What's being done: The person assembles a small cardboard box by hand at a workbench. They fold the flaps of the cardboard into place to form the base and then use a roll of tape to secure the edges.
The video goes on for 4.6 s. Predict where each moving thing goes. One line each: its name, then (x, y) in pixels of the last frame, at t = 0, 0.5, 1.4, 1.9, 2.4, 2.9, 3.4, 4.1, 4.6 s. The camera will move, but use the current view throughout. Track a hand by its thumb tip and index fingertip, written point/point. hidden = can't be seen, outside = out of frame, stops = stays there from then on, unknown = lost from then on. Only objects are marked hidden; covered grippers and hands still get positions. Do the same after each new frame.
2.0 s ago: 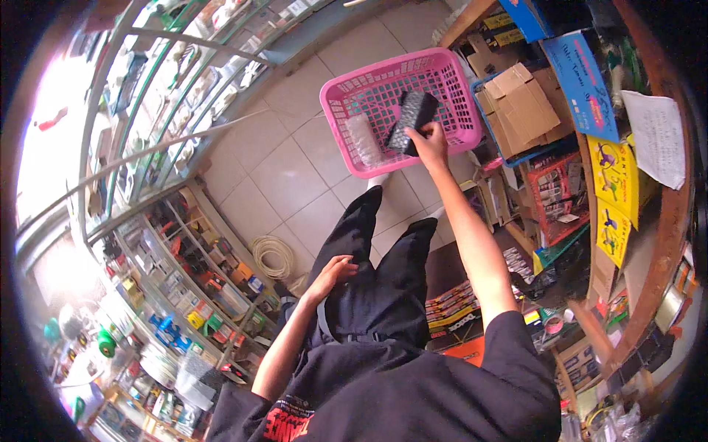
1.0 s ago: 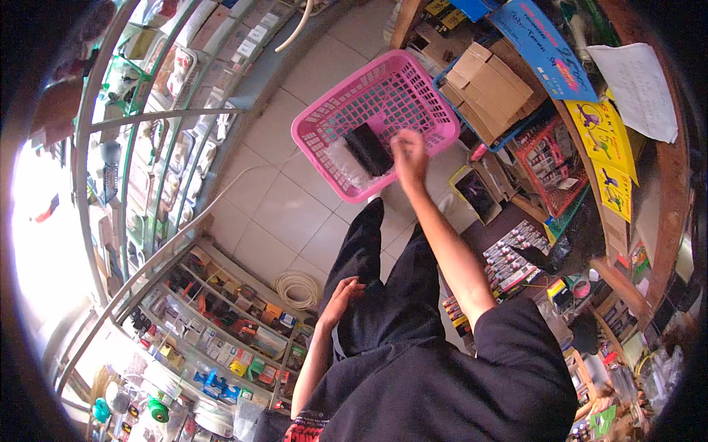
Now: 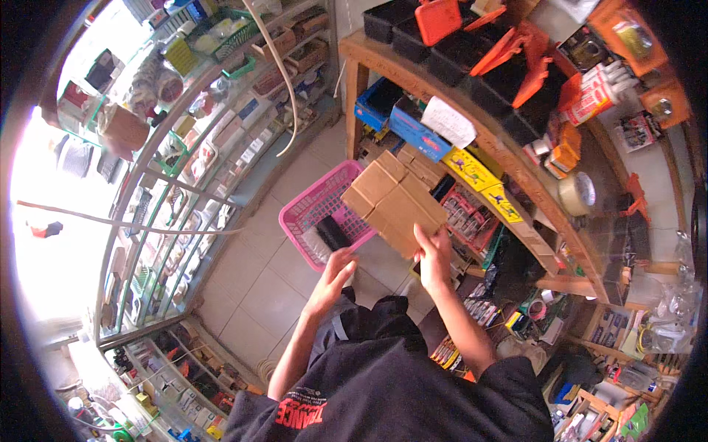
flattened brown cardboard box: (395, 206) (467, 283) (491, 338) (485, 357) (486, 266) (490, 270) (490, 286) (467, 298) (469, 303)
left hand: (352, 266)/(350, 250) (451, 274)/(449, 246) (473, 337)/(468, 308) (470, 336)/(474, 306) (414, 257)/(477, 265) (476, 297)/(480, 289) (482, 323)/(479, 315) (478, 340)/(480, 326) (482, 342)/(486, 329)
right hand: (418, 228)/(423, 219) (518, 320)/(509, 272) (515, 313)/(528, 280) (527, 344)/(534, 321) (509, 292)/(521, 280) (501, 309)/(504, 308) (509, 317)/(515, 319) (505, 332)/(513, 324) (501, 338)/(511, 327)

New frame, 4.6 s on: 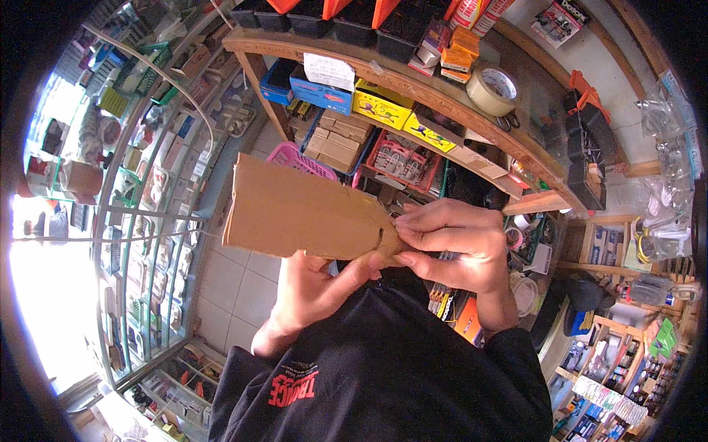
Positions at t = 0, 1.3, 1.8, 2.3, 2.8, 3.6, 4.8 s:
flattened brown cardboard box: (312, 212) (432, 136) (413, 135) (410, 127) (422, 144) (466, 151) (460, 159)
left hand: (375, 264)/(378, 249) (443, 221)/(460, 186) (441, 224)/(453, 186) (436, 198)/(441, 167) (441, 198)/(446, 176) (433, 197)/(451, 176) (410, 245)/(434, 201)
right hand: (406, 258)/(408, 240) (487, 239)/(513, 212) (485, 223)/(510, 205) (487, 186)/(503, 183) (510, 171)/(510, 174) (559, 180)/(564, 179) (547, 180)/(551, 178)

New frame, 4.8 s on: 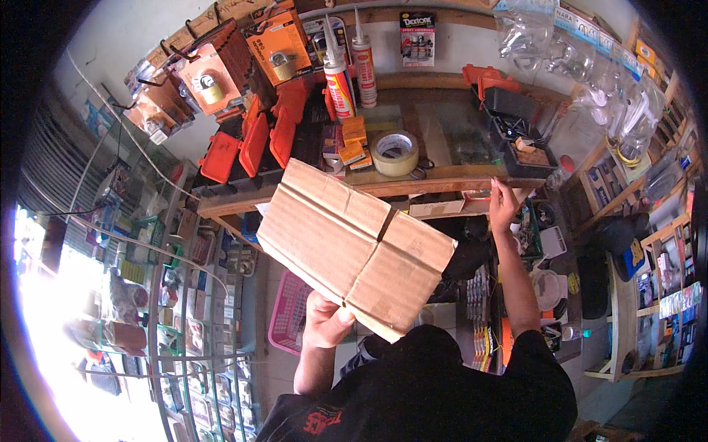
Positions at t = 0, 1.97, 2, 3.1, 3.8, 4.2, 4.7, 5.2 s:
flattened brown cardboard box: (354, 248) (324, 259) (323, 259) (326, 266) (325, 272) (320, 277) stops
left hand: (343, 319)/(352, 284) (345, 286)/(330, 260) (346, 286)/(330, 259) (353, 297)/(331, 268) (330, 296)/(305, 264) (340, 307)/(304, 271) (349, 313)/(316, 273) (353, 315)/(318, 276)
right hand: (493, 184)/(496, 180) (400, 300)/(420, 272) (400, 300)/(421, 271) (397, 308)/(415, 267) (401, 306)/(402, 274) (393, 312)/(406, 279) (392, 319)/(411, 282) (398, 319)/(412, 285)

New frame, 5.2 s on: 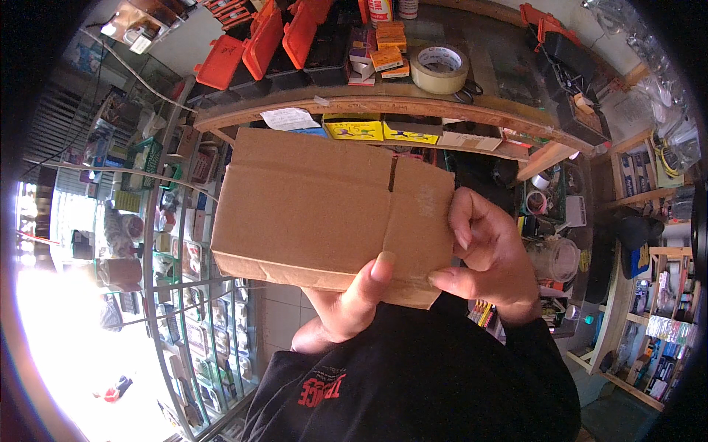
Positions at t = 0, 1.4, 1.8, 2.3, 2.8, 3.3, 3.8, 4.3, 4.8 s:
flattened brown cardboard box: (335, 214) (347, 255) (347, 255) (324, 241) (372, 236) (329, 213) (318, 208) (320, 189) (327, 165)
left hand: (379, 268)/(333, 205) (406, 254)/(395, 209) (411, 251)/(403, 209) (413, 248)/(406, 211) (402, 218)/(391, 198) (390, 214)/(386, 193) (377, 215)/(341, 185) (347, 198)/(317, 180) (334, 188)/(326, 172)
right hand: (439, 282)/(462, 237) (424, 235)/(438, 226) (425, 236)/(437, 214) (410, 243)/(419, 218) (410, 212)/(416, 206) (408, 208)/(413, 209) (409, 225)/(425, 218) (440, 205)/(442, 200) (528, 148)/(523, 143)

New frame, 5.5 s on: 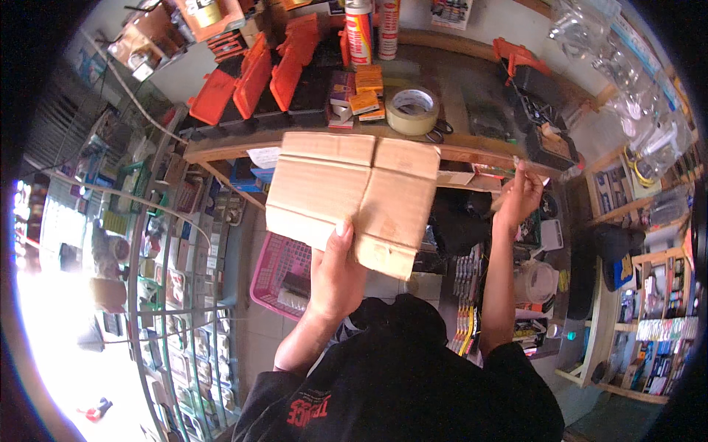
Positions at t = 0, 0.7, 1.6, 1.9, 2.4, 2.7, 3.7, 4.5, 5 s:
flattened brown cardboard box: (352, 199) (344, 243) (305, 244) (319, 244) (387, 241) (392, 244) (396, 265) (394, 272) (394, 273)
left hand: (336, 224)/(345, 196) (363, 252)/(360, 221) (344, 250)/(343, 236) (353, 245)/(362, 238) (373, 243)/(404, 255) (372, 258)/(403, 282) (384, 284)/(408, 308) (381, 281)/(406, 315) (375, 284)/(402, 317)
right hand: (523, 166)/(523, 174) (412, 315)/(403, 293) (389, 286)/(392, 279) (389, 286)/(394, 276) (387, 342)/(393, 264) (387, 321)/(391, 277) (393, 342)/(395, 322) (389, 355)/(394, 327) (387, 352)/(387, 329)

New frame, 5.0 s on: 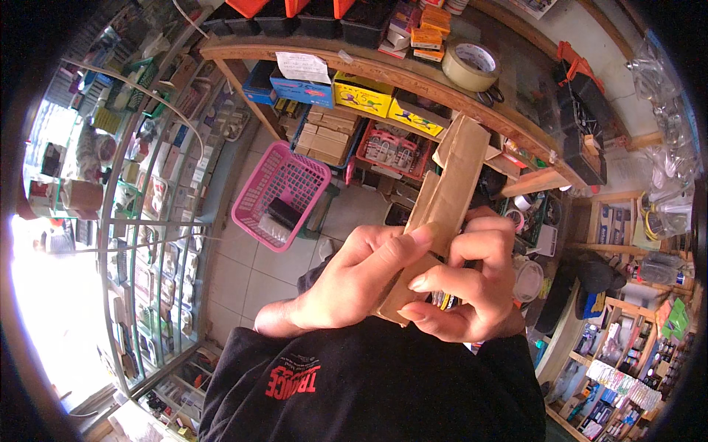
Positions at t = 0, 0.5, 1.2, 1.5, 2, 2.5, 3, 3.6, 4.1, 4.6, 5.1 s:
flattened brown cardboard box: (438, 217) (432, 214) (429, 217) (434, 219) (430, 220) (429, 220) (427, 238) (427, 245) (414, 236) (388, 144) (373, 130)
left hand: (413, 223)/(431, 272) (410, 227)/(431, 258) (411, 225)/(432, 270) (421, 229)/(428, 277) (425, 238)/(424, 265) (408, 223)/(418, 247) (413, 212)/(427, 238) (412, 206)/(425, 221) (391, 209)/(409, 219) (333, 165)/(353, 148) (299, 167)/(339, 149)
right hand: (403, 310)/(418, 282) (399, 320)/(422, 273) (416, 309)/(433, 269) (422, 301)/(435, 273) (419, 284)/(430, 271) (419, 288)/(424, 239) (437, 276)/(468, 274) (441, 263)/(456, 269) (463, 246)/(488, 249) (553, 158)/(561, 161) (556, 153)/(565, 158)

